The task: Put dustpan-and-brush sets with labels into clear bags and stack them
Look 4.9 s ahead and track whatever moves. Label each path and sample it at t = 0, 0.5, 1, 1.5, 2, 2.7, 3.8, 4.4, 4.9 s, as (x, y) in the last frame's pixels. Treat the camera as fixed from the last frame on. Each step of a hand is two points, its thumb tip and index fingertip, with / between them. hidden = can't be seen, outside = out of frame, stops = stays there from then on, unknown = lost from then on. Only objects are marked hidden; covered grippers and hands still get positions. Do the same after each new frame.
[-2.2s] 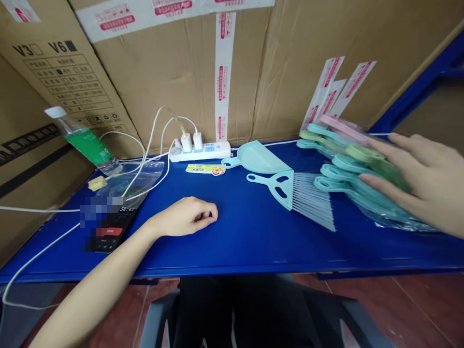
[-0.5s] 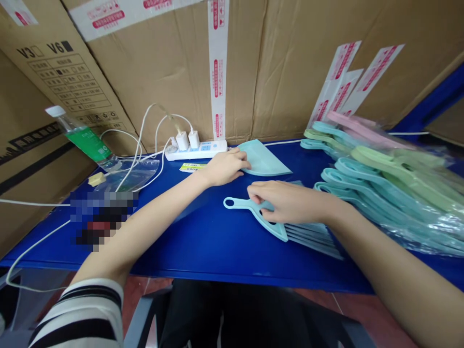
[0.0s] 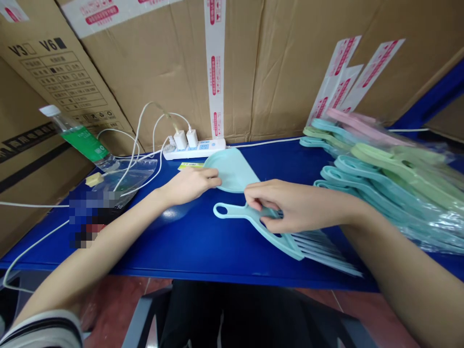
light blue hand brush: (284, 235) (251, 211) (243, 213) (238, 214) (231, 217) (232, 219) (227, 218) (215, 217) (211, 218)
light blue dustpan: (231, 171) (225, 215) (226, 222) (232, 224) (239, 224) (239, 223) (235, 222) (226, 225) (223, 228)
left hand: (213, 184)/(212, 190) (201, 219)/(198, 231) (183, 191)/(186, 196) (193, 190)/(196, 197) (201, 194)/(204, 201) (203, 205)/(203, 208) (205, 209)/(199, 211) (192, 207)/(187, 212) (194, 205)/(187, 211)
right hand: (270, 217)/(267, 212) (246, 197)/(249, 193) (235, 206)/(236, 204) (229, 206)/(231, 204) (222, 207)/(220, 207) (217, 221)/(207, 195) (215, 223)/(202, 198) (228, 200)/(218, 189) (237, 188)/(221, 191)

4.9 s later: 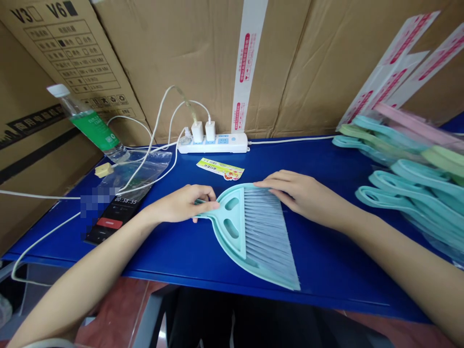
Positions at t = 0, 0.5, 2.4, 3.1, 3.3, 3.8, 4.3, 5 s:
light blue hand brush: (243, 222) (240, 226) (237, 224) (238, 221) (238, 222) (236, 192) (240, 181) (240, 181)
light blue dustpan: (251, 232) (247, 235) (245, 233) (245, 230) (245, 231) (245, 196) (248, 184) (247, 184)
yellow-green paper label: (220, 169) (220, 169) hidden (262, 224) (261, 224) (259, 187) (263, 178) (263, 179)
left hand: (221, 205)/(211, 212) (219, 214)/(210, 216) (221, 214)/(207, 218) (220, 213)/(206, 218) (220, 213)/(206, 218) (216, 186)/(204, 197) (165, 174)/(167, 174) (160, 182)/(162, 184)

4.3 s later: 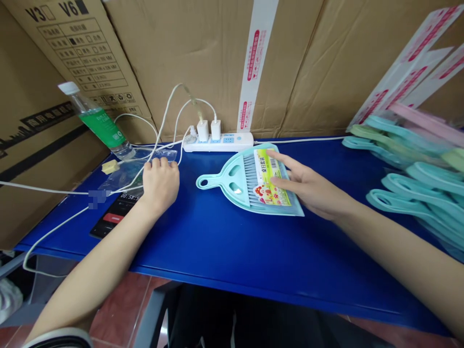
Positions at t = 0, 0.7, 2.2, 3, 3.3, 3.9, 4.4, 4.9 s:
light blue hand brush: (246, 181) (245, 181) (269, 176) (255, 184) (248, 185) (247, 183) (242, 186) (241, 188)
light blue dustpan: (253, 184) (252, 183) (278, 178) (264, 187) (256, 187) (255, 185) (250, 188) (249, 191)
yellow-green paper label: (269, 178) (269, 179) (297, 168) (278, 181) (270, 182) (270, 181) (265, 185) (264, 188)
clear plastic bag: (145, 168) (144, 167) (206, 197) (201, 204) (206, 204) (212, 198) (217, 199) (214, 203)
left hand: (171, 172)/(172, 171) (165, 180)/(167, 182) (214, 198)/(213, 203) (211, 190)/(217, 197) (217, 191)/(221, 198) (218, 195)/(213, 183) (227, 201)/(232, 177) (215, 184)/(216, 173)
right hand: (268, 178)/(259, 147) (263, 179)/(260, 153) (287, 169)/(275, 145) (269, 181)/(262, 162) (263, 181)/(256, 162) (264, 180)/(259, 160) (258, 183)/(256, 160) (257, 189)/(255, 162)

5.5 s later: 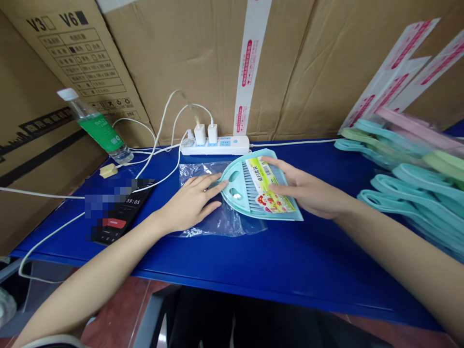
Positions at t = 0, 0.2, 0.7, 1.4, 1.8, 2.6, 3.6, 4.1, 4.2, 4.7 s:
light blue hand brush: (246, 186) (244, 188) (235, 195) (240, 191) (233, 195) (217, 195) (208, 186) (210, 189) (212, 189) (224, 196)
light blue dustpan: (254, 189) (252, 191) (243, 198) (248, 193) (241, 198) (224, 197) (214, 191) (216, 193) (218, 194) (230, 203)
yellow-green paper label: (268, 185) (267, 186) (254, 196) (263, 191) (256, 195) (236, 195) (223, 190) (224, 193) (225, 195) (236, 208)
clear plastic bag: (218, 203) (219, 203) (218, 202) (216, 199) (214, 198) (222, 200) (229, 200) (226, 202) (225, 203) (237, 216)
left hand: (220, 201)/(228, 184) (226, 206)/(232, 181) (235, 215)/(236, 177) (189, 187)/(190, 187) (183, 187)/(193, 191) (169, 183)/(176, 188) (238, 235)/(242, 218) (223, 230)/(241, 242) (222, 232)/(239, 247) (212, 237)/(209, 270)
right hand: (260, 186)/(255, 158) (260, 188)/(255, 159) (249, 196)/(242, 164) (257, 191)/(255, 160) (250, 195)/(251, 164) (248, 196)/(248, 170) (260, 180)/(250, 172) (261, 182)/(249, 175) (260, 181)/(250, 175) (270, 195)/(255, 189)

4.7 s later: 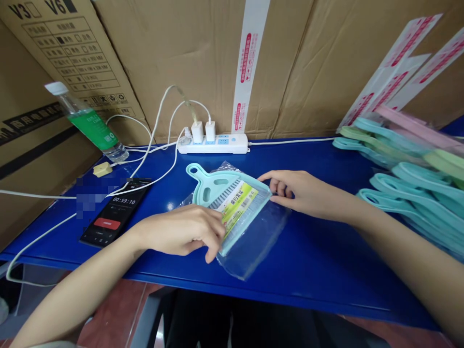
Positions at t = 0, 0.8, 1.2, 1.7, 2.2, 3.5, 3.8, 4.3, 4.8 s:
light blue hand brush: (222, 196) (230, 186) (230, 186) (231, 185) (233, 184) (233, 184) (233, 184) (233, 184) (237, 186)
light blue dustpan: (228, 203) (232, 193) (231, 193) (232, 192) (234, 192) (235, 190) (234, 190) (235, 190) (237, 194)
yellow-green paper label: (234, 208) (236, 198) (235, 199) (235, 197) (235, 198) (234, 196) (234, 197) stops
clear plastic bag: (235, 217) (237, 208) (237, 206) (237, 205) (236, 204) (237, 204) (237, 204) (237, 204) (239, 208)
left hand: (209, 239)/(206, 273) (216, 219)/(220, 218) (216, 219)/(218, 223) (215, 216)/(217, 224) (217, 215)/(215, 222) (210, 216)/(210, 223) (211, 218)/(209, 225) (213, 219)/(209, 224) (218, 220)/(212, 227)
right hand: (269, 195)/(253, 188) (270, 214)/(276, 216) (266, 214)/(269, 211) (275, 212)/(282, 218) (279, 214)/(285, 225) (283, 215)/(271, 217) (272, 214)/(266, 216) (270, 208)/(272, 219) (275, 215)/(281, 230)

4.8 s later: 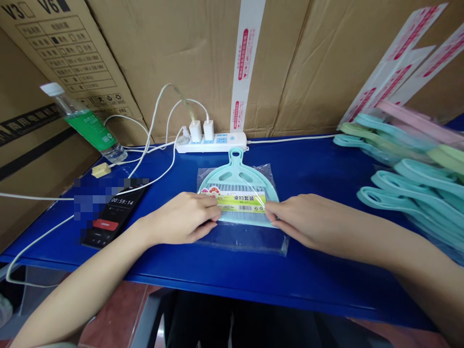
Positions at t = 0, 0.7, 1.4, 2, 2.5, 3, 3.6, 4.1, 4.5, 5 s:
left hand: (216, 221)/(210, 228) (207, 204)/(199, 202) (210, 213)/(199, 203) (215, 223)/(206, 209) (212, 222)/(207, 218) (221, 268)/(218, 239) (219, 225)/(215, 231) (220, 220)/(213, 229) (219, 214)/(214, 224) (219, 227)/(212, 235)
right hand: (274, 215)/(280, 230) (271, 217)/(278, 225) (264, 214)/(274, 217) (271, 217)/(277, 212) (273, 219)/(279, 214) (273, 219)/(280, 213) (275, 218)/(284, 213) (275, 222)/(285, 216) stops

